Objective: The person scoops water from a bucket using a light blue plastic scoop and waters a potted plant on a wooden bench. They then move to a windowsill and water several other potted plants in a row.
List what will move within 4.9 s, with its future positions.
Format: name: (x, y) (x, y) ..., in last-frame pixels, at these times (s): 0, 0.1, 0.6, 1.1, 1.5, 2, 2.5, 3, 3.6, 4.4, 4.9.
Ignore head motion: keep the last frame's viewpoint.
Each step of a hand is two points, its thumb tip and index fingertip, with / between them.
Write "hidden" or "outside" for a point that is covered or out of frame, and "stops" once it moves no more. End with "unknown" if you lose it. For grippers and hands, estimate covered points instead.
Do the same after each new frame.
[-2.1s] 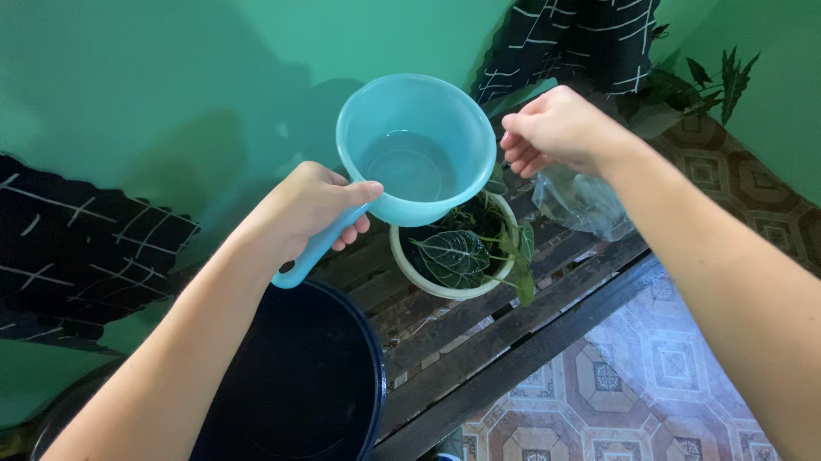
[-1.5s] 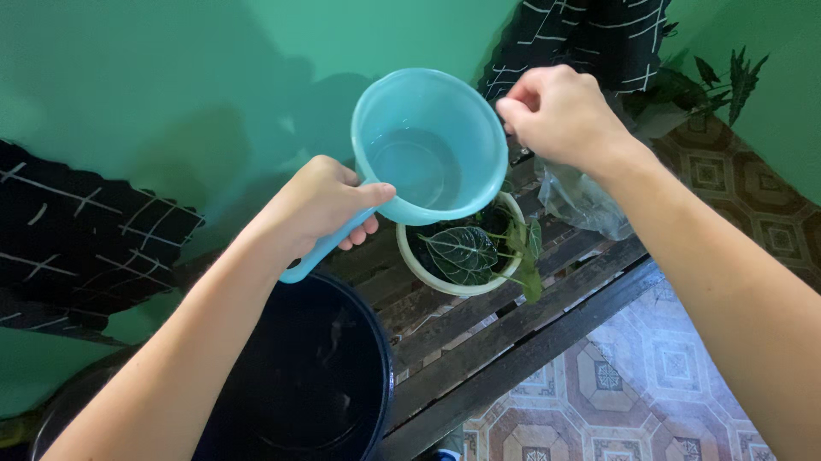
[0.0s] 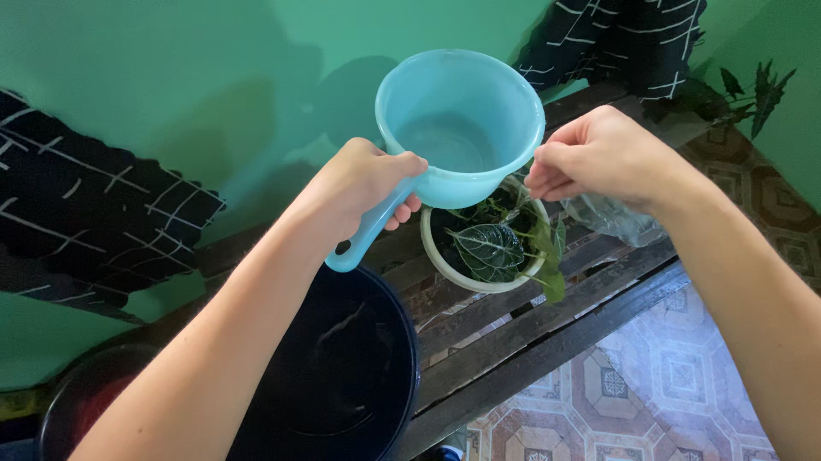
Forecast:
light blue plastic scoop: (452, 136) (451, 137) (481, 132) (478, 141) (441, 132) (458, 109) (416, 124) (136, 302) (110, 359) (290, 337) (348, 316)
left hand: (421, 162)/(417, 186) (418, 164)/(415, 190) (459, 176)/(447, 199) (452, 184)/(435, 213) (405, 173)/(406, 206) (416, 162)/(417, 204) (350, 194)/(347, 244) outside outside (186, 331)/(156, 358) (339, 354)/(343, 352)
right hand: (541, 151)/(533, 175) (532, 157)/(523, 173) (484, 154)/(490, 145) (504, 121)/(512, 141) (532, 132)/(541, 153) (514, 185)/(507, 178) (532, 146)/(517, 145) (382, 287)/(386, 265) (388, 261)/(398, 261) (435, 272)/(451, 283) (474, 307)/(473, 314)

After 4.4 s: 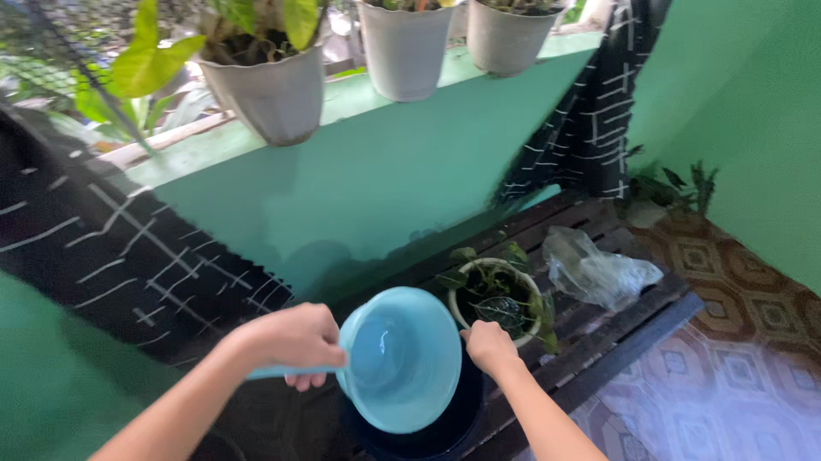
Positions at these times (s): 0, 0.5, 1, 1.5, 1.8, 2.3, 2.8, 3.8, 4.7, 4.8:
light blue plastic scoop: (393, 360) (397, 372) (416, 386) (397, 372) (397, 366) (395, 368) (408, 356) (440, 328) (792, 178) outside
left hand: (341, 356)/(321, 374) (393, 404)/(394, 403) (390, 392)/(378, 405) (362, 384)/(347, 391) (348, 376)/(338, 379) (355, 357)/(336, 368) (345, 347)/(340, 362) (377, 346)/(368, 358) (743, 170)/(719, 189) (787, 146)/(764, 165)
right hand: (462, 331)/(474, 340) (493, 354)/(493, 361) (484, 368)/(482, 376) (468, 367)/(466, 375) (466, 373)/(465, 379) (462, 373)/(460, 382) (489, 366)/(472, 357) (604, 395)/(577, 386) outside outside

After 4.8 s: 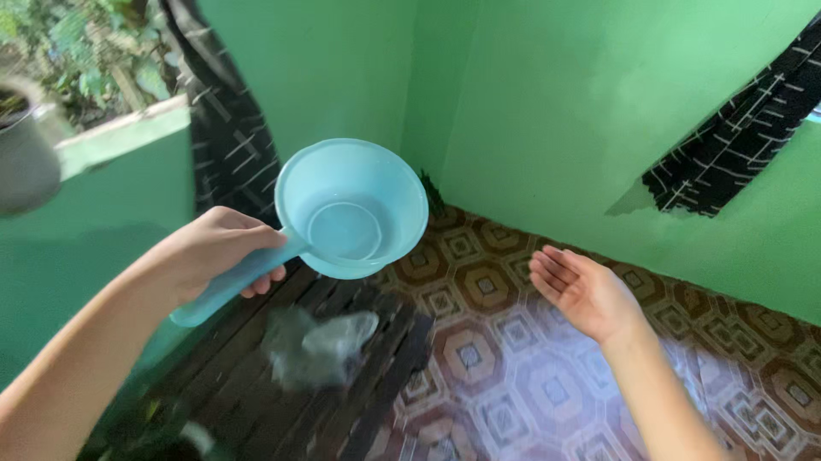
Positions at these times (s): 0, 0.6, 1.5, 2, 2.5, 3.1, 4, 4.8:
light blue plastic scoop: (343, 214) (449, 99) (421, 93) (427, 76) (440, 87) (414, 150) (405, 178) (394, 188)
left hand: (284, 233)/(285, 255) (421, 115)/(423, 131) (407, 108)/(407, 120) (421, 92)/(420, 103) (446, 104)/(446, 113) (428, 163)/(427, 171) (424, 192)/(426, 198) (418, 201)/(417, 207)
right hand: (567, 249)/(548, 248) (568, 88)/(553, 94) (450, 63)/(442, 69) (422, 93)/(414, 96) (418, 124)/(417, 128) (399, 133)/(405, 134) (406, 175)/(405, 178) (410, 175)/(404, 177)

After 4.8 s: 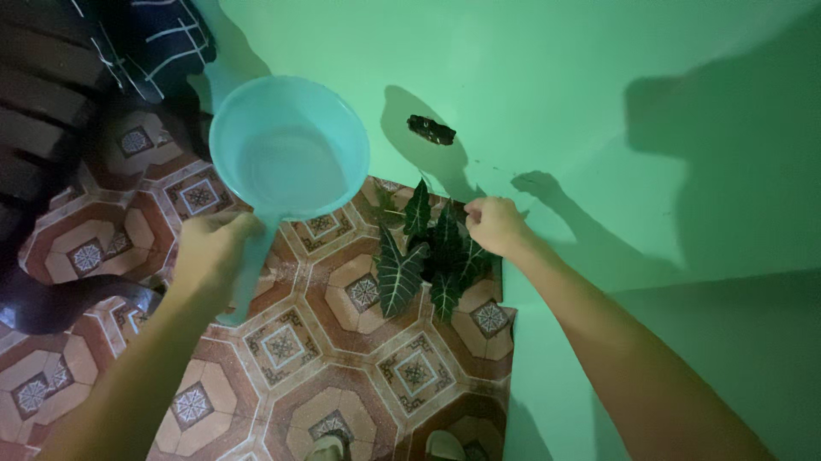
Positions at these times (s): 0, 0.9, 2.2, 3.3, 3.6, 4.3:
light blue plastic scoop: (286, 156) (299, 167) (385, 175) (352, 189) (351, 187) (393, 183)
left hand: (254, 227)/(267, 232) (268, 232)/(276, 238) (348, 235)/(355, 250) (318, 255)/(327, 269) (317, 255)/(325, 264) (361, 243)/(363, 239)
right hand: (469, 218)/(466, 207) (486, 182)/(486, 169) (420, 151)/(426, 166) (446, 214)/(449, 224) (445, 228)/(451, 231) (414, 191)/(415, 195)

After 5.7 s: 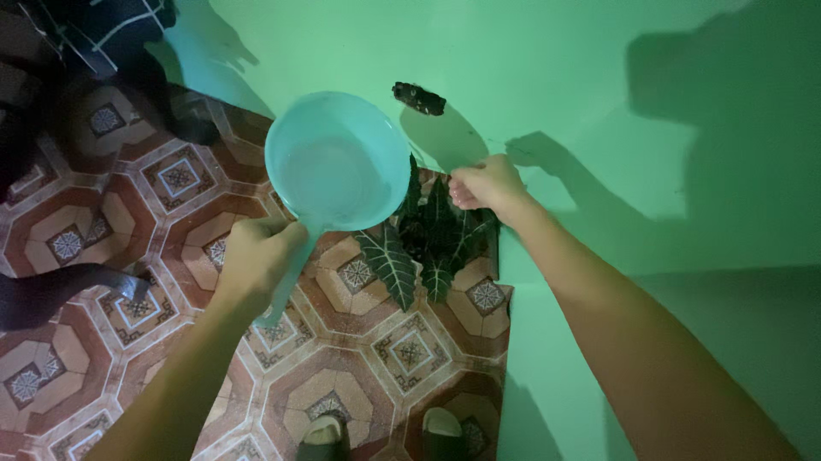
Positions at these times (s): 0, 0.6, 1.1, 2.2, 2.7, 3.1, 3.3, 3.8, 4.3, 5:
light blue plastic scoop: (333, 170) (326, 168) (326, 166) (278, 157) hidden hidden hidden hidden hidden hidden
left hand: (298, 233)/(304, 245) (293, 233)/(301, 246) (290, 236)/(296, 248) (230, 249)/(257, 278) unknown
right hand: (456, 172)/(456, 186) (451, 195)/(463, 205) (442, 234)/(432, 209) (333, 125)/(333, 121) unknown

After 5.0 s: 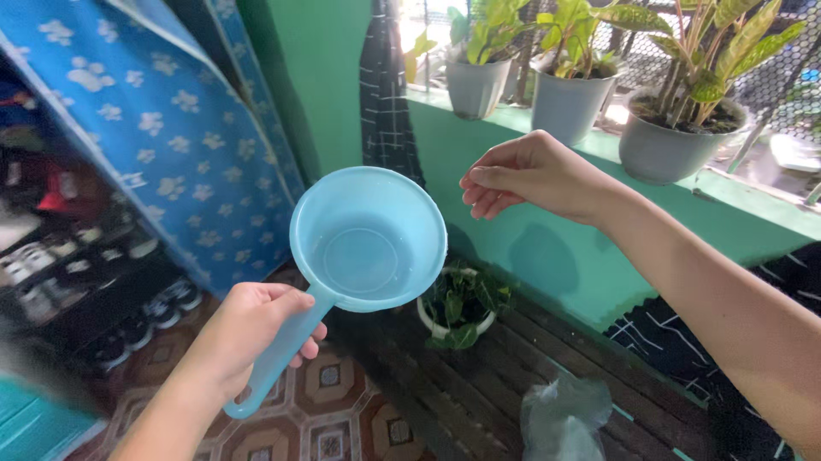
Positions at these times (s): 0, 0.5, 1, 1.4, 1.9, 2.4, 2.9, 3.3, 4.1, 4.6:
light blue plastic scoop: (362, 247) (420, 165) (451, 159) (487, 123) (538, 107) (558, 121) (577, 127) (582, 126) (582, 127) (607, 139)
left hand: (310, 294)/(319, 317) (377, 190)/(381, 210) (401, 179)/(408, 187) (442, 133)/(444, 143) (497, 116)/(494, 127) (519, 133)/(515, 142) (532, 133)/(527, 144) (539, 130)/(533, 141) (538, 134)/(532, 145) (563, 149)/(560, 163)
right hand: (477, 175)/(465, 185) (472, 128)/(463, 134) (459, 158)/(457, 160) (491, 156)/(496, 164) (552, 157)/(558, 162) (548, 141)/(564, 143) (599, 104)/(616, 108) (694, 34)/(708, 48) (597, 113)/(612, 121) (596, 177)/(611, 179)

